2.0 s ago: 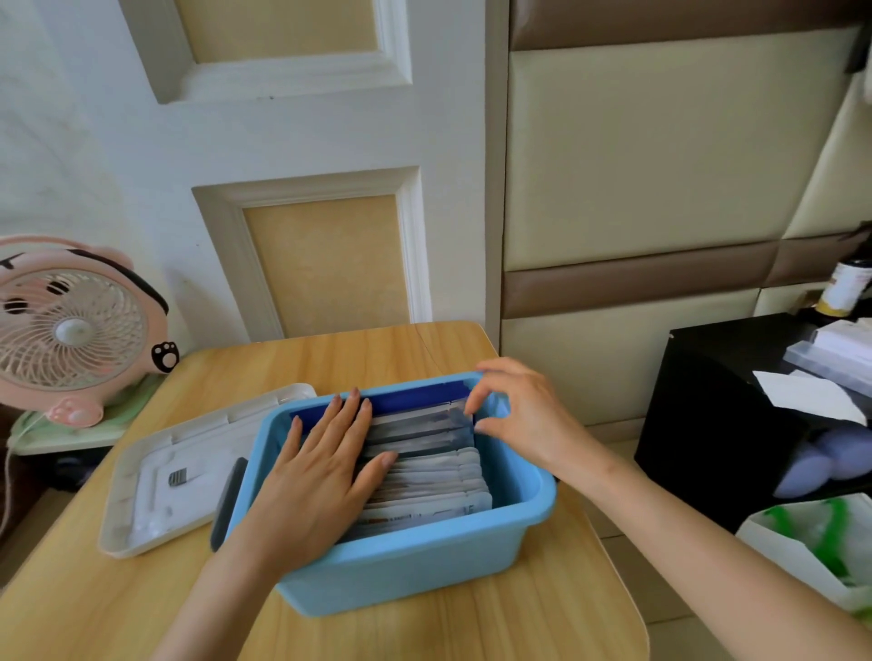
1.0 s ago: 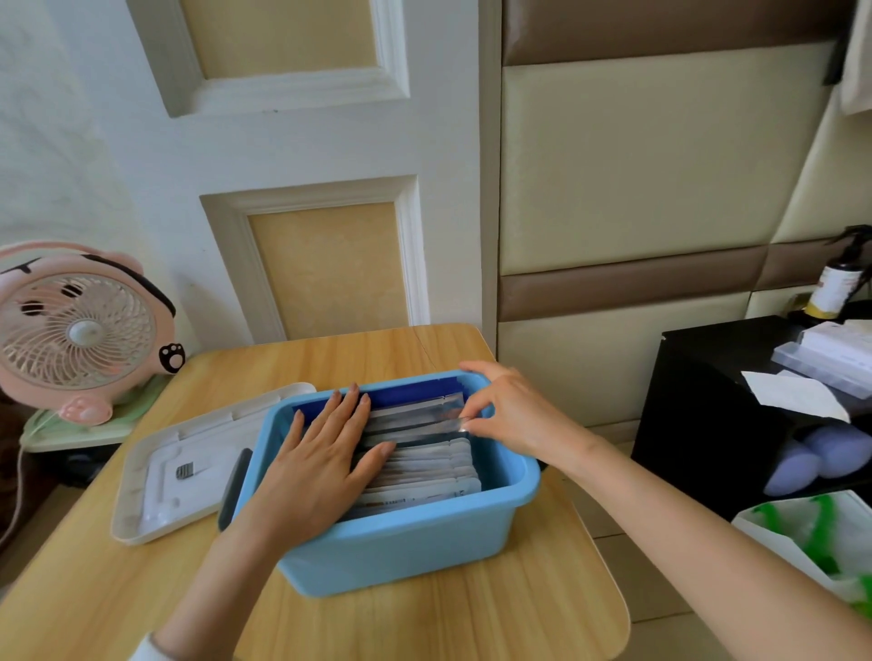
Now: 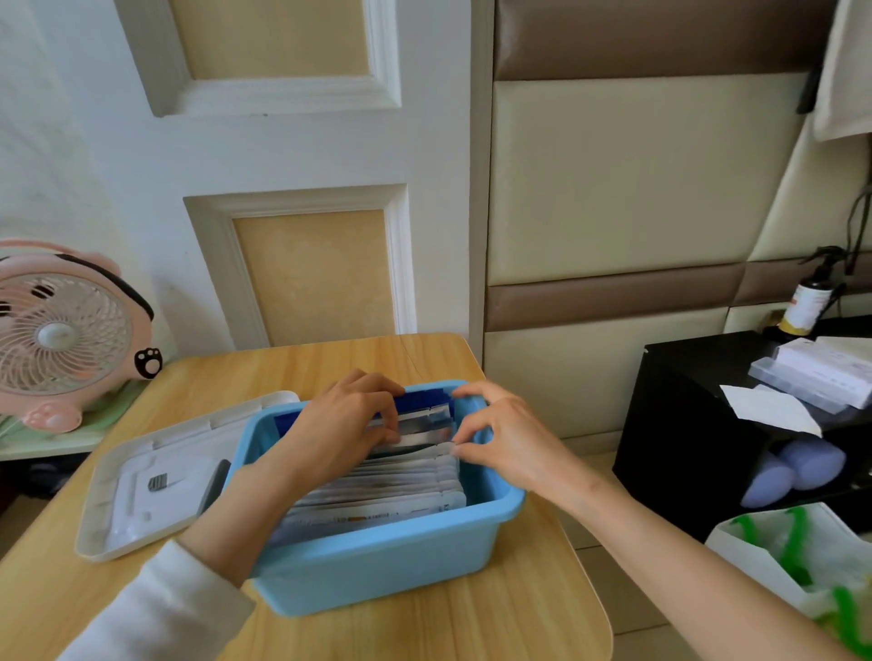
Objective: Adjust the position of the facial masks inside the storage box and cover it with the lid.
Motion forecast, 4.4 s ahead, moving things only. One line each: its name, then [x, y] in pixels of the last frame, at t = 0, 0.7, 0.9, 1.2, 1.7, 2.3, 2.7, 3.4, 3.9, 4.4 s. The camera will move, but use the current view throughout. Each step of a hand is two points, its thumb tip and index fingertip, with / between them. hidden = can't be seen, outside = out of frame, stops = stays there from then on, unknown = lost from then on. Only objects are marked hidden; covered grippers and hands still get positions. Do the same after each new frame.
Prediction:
left hand: [403, 427]/[399, 427] [405, 456]/[406, 457] [401, 453]/[411, 452] [407, 455]/[418, 454] [403, 448]/[415, 456] [418, 474]/[415, 465] [417, 470]/[409, 468] [422, 479]/[425, 475] [417, 509]/[424, 477] [406, 487]/[426, 470]
right hand: [449, 447]/[445, 447] [462, 468]/[449, 454] [459, 473]/[446, 455] [460, 476]/[452, 446] [453, 471]/[438, 449] [449, 463]/[449, 467] [467, 471]/[467, 455] [445, 488]/[448, 495] [471, 481]/[466, 459] [419, 510]/[417, 508]

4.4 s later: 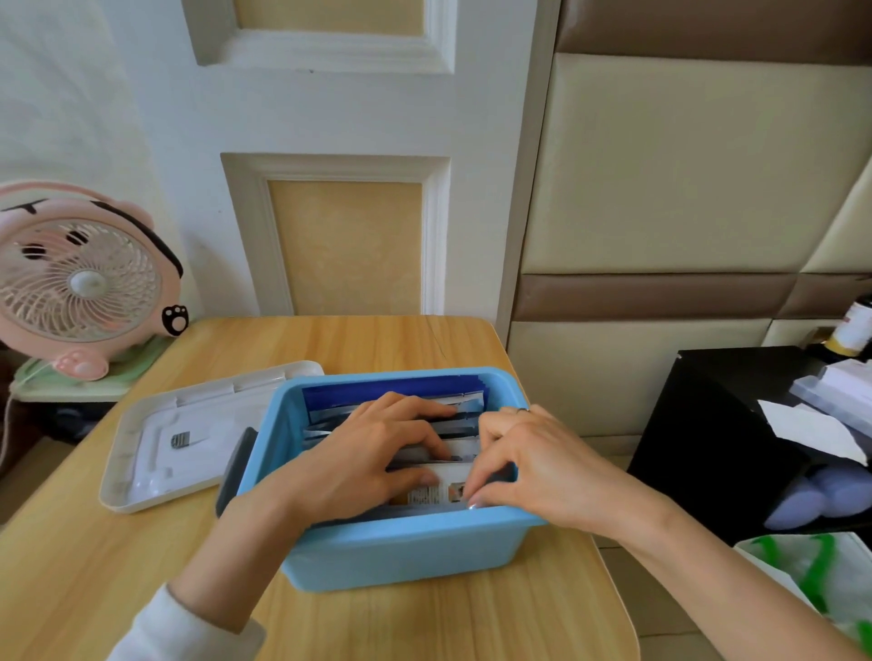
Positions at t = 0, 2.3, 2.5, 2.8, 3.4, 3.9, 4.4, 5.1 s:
right hand: [452, 499]/[448, 497] [524, 463]/[519, 455] [516, 477]/[523, 477] [511, 482]/[515, 471] [492, 477]/[517, 476] [491, 478]/[502, 465] [463, 444]/[468, 453] [421, 458]/[410, 470]

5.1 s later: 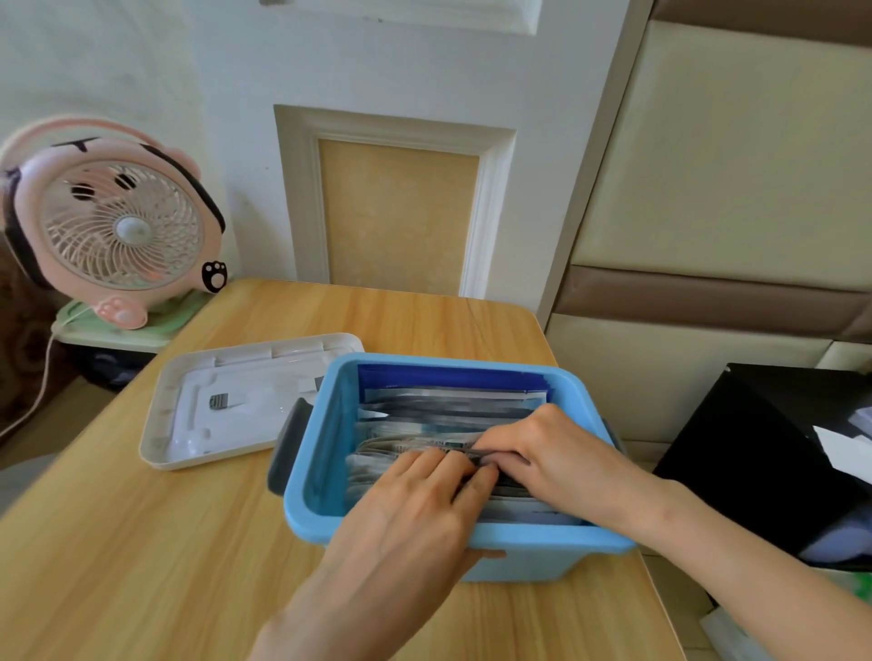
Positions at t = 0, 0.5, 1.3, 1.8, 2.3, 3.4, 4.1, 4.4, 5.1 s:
stack of facial mask packets: [455, 444] [462, 451] [512, 462] [516, 464] [504, 462] [525, 469] [507, 473] [495, 472] [488, 472]
left hand: [492, 550]/[484, 487] [487, 487]/[459, 415] [351, 434]/[371, 425] [349, 447]/[374, 424] [351, 474]/[381, 440] [509, 456]/[496, 382] [403, 366]/[354, 336] [385, 380]/[371, 363] [410, 386]/[405, 405]
right hand: [477, 455]/[463, 465] [502, 454]/[480, 455] [581, 469]/[586, 459] [583, 496]/[589, 512] [554, 496]/[566, 514] [545, 395]/[536, 349] [557, 406]/[537, 423] [564, 414]/[536, 410] [572, 418]/[539, 402]

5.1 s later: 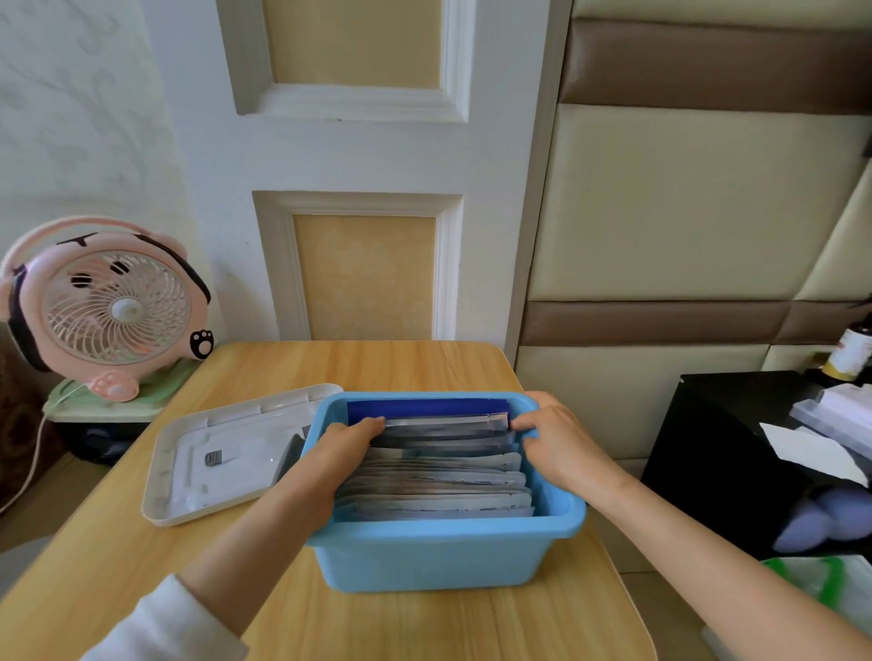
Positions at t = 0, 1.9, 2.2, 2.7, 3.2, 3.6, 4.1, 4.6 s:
blue plastic storage box: [436, 487] [434, 538] [420, 547] [397, 539] [375, 604] stops
white box lid with gray handle: [241, 452] [241, 452] [241, 452] [241, 452] [276, 368] [447, 430] [418, 475] [417, 483]
stack of facial mask packets: [433, 463] [410, 611] [358, 626] [340, 563] [334, 591] [334, 591] hidden hidden
left hand: [386, 420]/[384, 439] [485, 516]/[499, 429] [493, 526]/[481, 438] [171, 423]/[138, 420] [159, 385]/[165, 376] [309, 415]/[329, 355] [299, 442]/[308, 405] [306, 503]/[296, 491]
right hand: [530, 434]/[502, 424] [559, 499]/[543, 461] [557, 500]/[542, 467] [529, 485]/[520, 465] [493, 432]/[507, 407] [538, 355]/[506, 360] [479, 405]/[487, 391] [526, 481]/[518, 471]

